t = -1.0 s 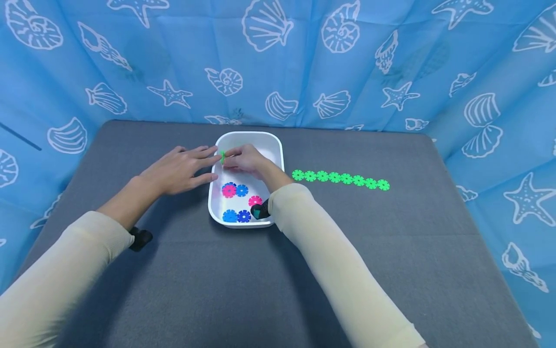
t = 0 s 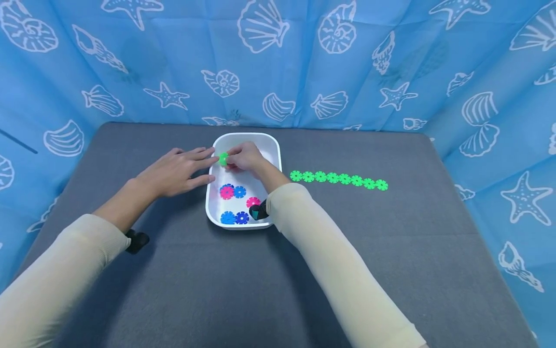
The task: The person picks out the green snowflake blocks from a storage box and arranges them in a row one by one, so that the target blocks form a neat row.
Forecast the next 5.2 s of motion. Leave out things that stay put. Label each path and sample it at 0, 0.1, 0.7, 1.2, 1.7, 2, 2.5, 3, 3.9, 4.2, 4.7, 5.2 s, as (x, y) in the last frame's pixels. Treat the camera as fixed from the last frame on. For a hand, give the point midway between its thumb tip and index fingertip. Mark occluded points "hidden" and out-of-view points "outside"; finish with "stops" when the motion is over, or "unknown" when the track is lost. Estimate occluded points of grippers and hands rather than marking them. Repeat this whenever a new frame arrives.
green snowflake block: (223, 159) (225, 158) (248, 144) (302, 147) (367, 164) (386, 175) (395, 184) stops
right hand: (231, 158) (234, 157) (258, 141) (312, 145) (378, 160) (397, 170) (406, 180) (407, 183) (360, 128) (318, 125) (271, 135) (257, 138)

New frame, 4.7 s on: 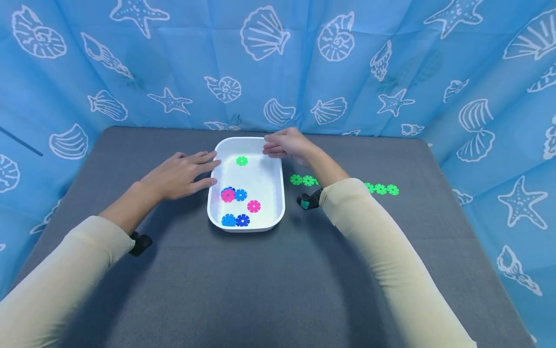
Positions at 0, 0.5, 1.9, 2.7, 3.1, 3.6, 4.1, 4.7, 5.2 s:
green snowflake block: (242, 161) (242, 161) (225, 166) (221, 169) (221, 166) (227, 164) (245, 150) (295, 151) (354, 155)
right hand: (271, 139) (258, 142) (236, 157) (226, 167) (226, 168) (234, 165) (253, 150) (304, 149) (364, 153)

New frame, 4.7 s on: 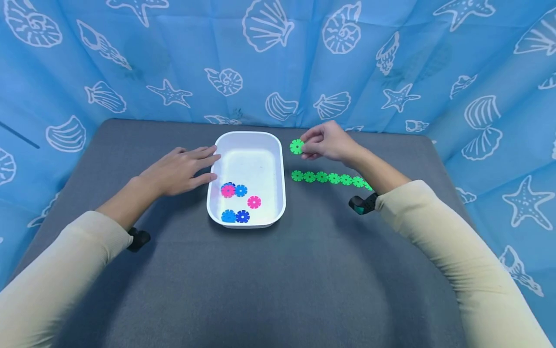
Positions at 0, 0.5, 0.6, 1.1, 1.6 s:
green snowflake block: (297, 147) (358, 152) (368, 156) (399, 178) (409, 189)
right hand: (307, 145) (368, 150) (378, 154) (408, 176) (419, 186)

